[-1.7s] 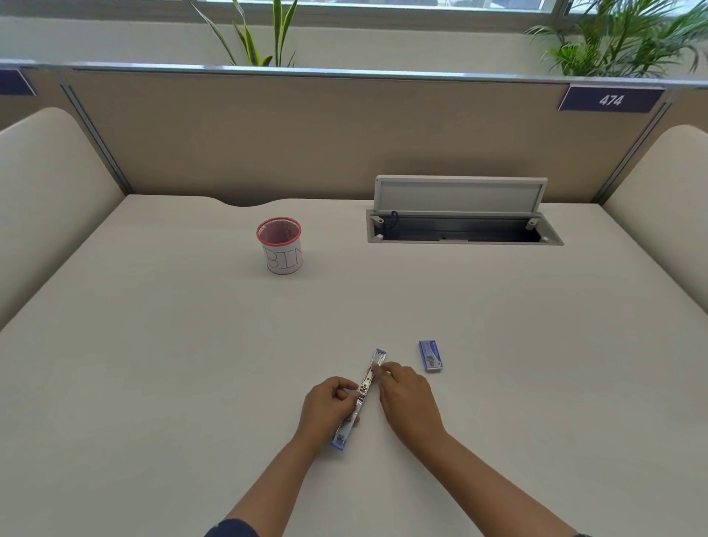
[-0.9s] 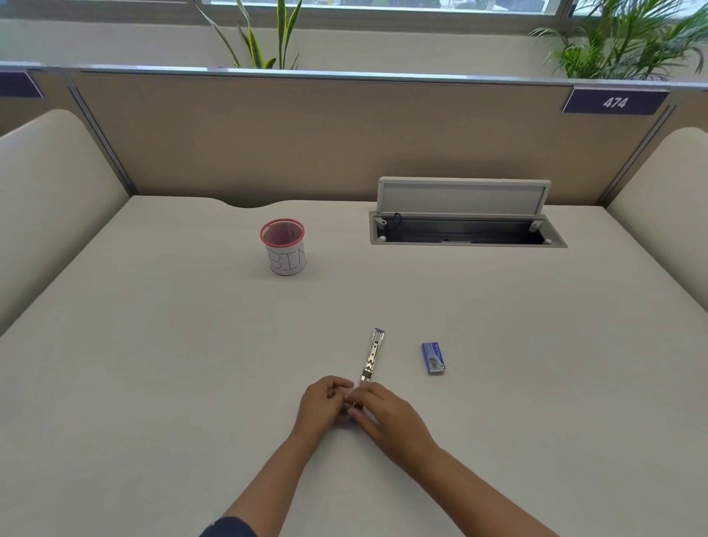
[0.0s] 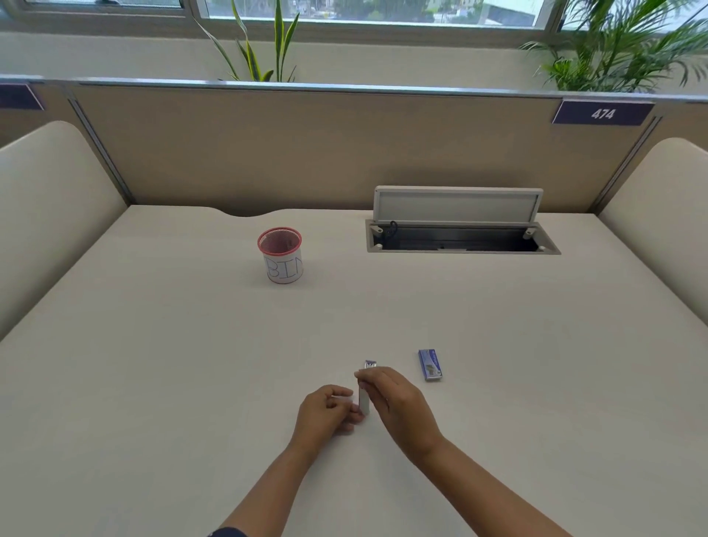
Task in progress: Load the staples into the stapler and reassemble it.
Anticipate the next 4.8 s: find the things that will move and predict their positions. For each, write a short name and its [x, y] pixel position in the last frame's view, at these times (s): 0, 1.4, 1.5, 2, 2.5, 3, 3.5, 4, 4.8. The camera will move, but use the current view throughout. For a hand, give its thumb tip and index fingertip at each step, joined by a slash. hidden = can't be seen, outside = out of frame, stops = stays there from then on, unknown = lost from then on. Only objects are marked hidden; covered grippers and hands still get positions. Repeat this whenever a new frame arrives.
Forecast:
left hand: [342, 406]/[352, 397] [362, 405]/[359, 390] [364, 405]/[358, 392] [367, 404]/[357, 397] [364, 400]/[355, 402] [361, 403]/[356, 401] [358, 404]/[358, 396] [360, 410]/[360, 387] [353, 396]/[358, 382]
right hand: [363, 383]/[357, 376] [356, 385]/[354, 360] [362, 379]/[366, 360] [363, 382]/[360, 388] [355, 382]/[351, 392] [358, 381]/[352, 400] [372, 386]/[371, 384] [362, 392]/[365, 387] [358, 389]/[388, 362]

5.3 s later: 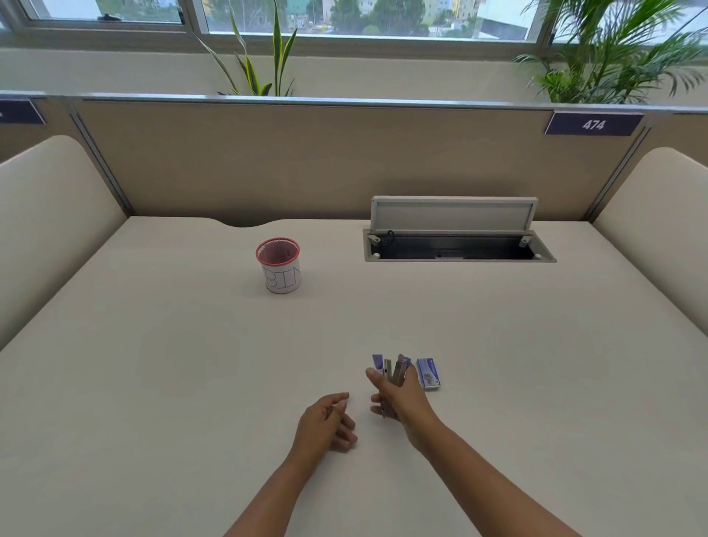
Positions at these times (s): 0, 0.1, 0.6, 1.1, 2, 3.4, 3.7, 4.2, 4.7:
small blue and silver stapler: [391, 382] [393, 382] [401, 389] [406, 380] [406, 380] [377, 379] [372, 379] [370, 376] [364, 368]
left hand: [344, 401]/[352, 395] [344, 402]/[352, 397] [354, 420]/[350, 404] [344, 407]/[332, 388] [343, 406]/[331, 387] [341, 416]/[333, 385] [340, 415]/[334, 384] [339, 404]/[331, 383] [339, 404]/[332, 381]
right hand: [365, 372]/[383, 366] [367, 369]/[380, 371] [378, 361]/[386, 377] [389, 354]/[399, 380] [386, 357]/[396, 374] [369, 360]/[387, 373] [361, 365]/[382, 362] [361, 362]/[381, 352] [363, 355]/[383, 344]

